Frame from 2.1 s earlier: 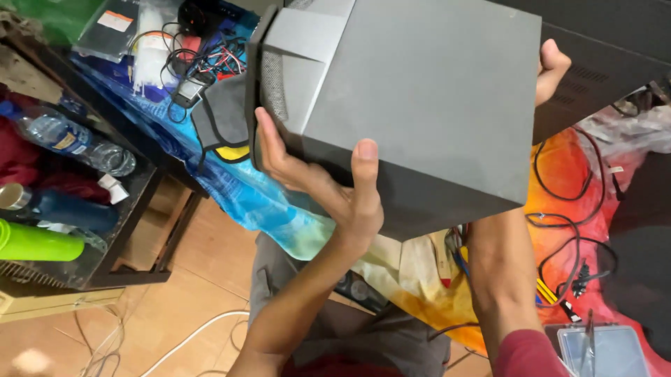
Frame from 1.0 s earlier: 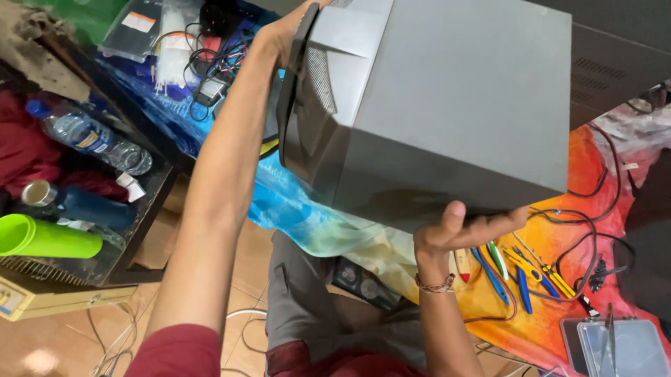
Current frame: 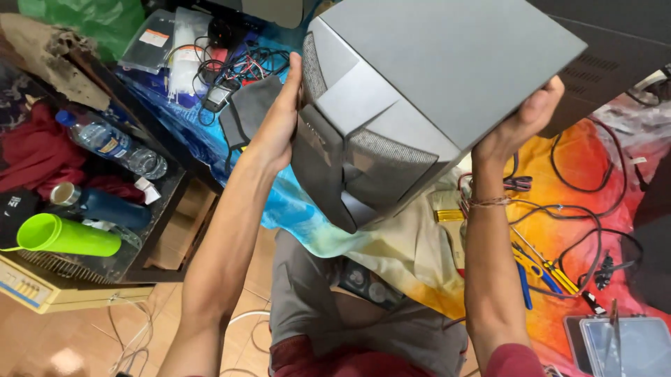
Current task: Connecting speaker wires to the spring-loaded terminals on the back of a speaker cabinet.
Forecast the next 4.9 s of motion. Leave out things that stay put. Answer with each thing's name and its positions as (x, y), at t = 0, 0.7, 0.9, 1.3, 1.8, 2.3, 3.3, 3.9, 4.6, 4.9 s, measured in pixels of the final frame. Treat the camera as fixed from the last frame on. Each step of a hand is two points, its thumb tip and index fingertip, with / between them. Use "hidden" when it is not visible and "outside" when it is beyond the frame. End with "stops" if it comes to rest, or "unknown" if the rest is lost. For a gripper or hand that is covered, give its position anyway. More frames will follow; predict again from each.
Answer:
gray speaker cabinet: (419, 99) (379, 161) (367, 174) (356, 186) (354, 188) (379, 197) stops
left hand: (294, 54)/(334, 62) (320, 190)/(280, 141) (331, 216)/(282, 167) (336, 233)/(291, 187) (341, 238)/(298, 199) (347, 237)/(338, 224) (355, 243)/(307, 203) (351, 241)/(308, 211) (366, 242)/(311, 214) (368, 233)/(313, 210)
right hand: (544, 95)/(529, 86) (438, 185)/(485, 147) (400, 214)/(439, 181) (378, 227)/(421, 196) (372, 229)/(420, 197) (377, 233)/(425, 199) (384, 234)/(425, 193) stops

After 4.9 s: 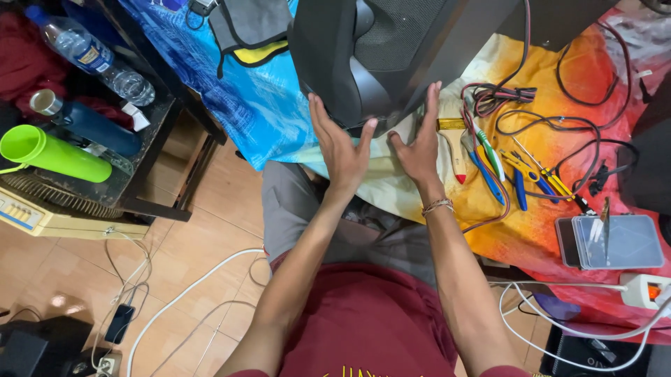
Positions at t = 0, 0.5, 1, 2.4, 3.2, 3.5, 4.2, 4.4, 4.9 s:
left hand: (373, 119)/(317, 94) (371, 120)/(319, 93) (369, 129)/(321, 98) (378, 117)/(324, 95) (375, 123)/(325, 100) (389, 157)/(382, 123) (364, 159)/(370, 128) (367, 159)/(373, 129) (357, 158)/(367, 126)

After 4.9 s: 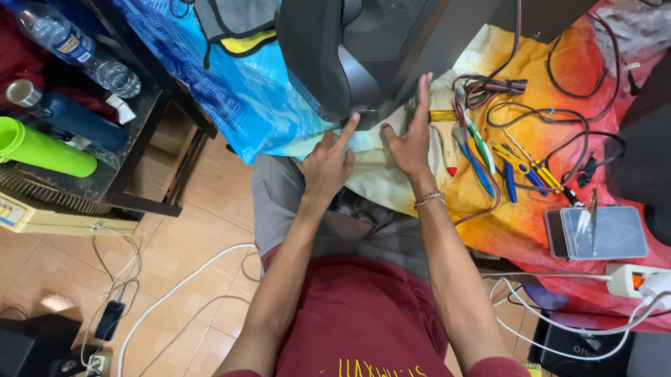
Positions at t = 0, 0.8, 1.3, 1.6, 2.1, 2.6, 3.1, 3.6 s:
left hand: (347, 150)/(357, 116) (381, 165)/(356, 117) (379, 161)/(365, 113) (372, 166)/(364, 114) (369, 168)/(363, 115) (368, 168)/(362, 116) (371, 171)/(350, 122) (381, 160)/(370, 139)

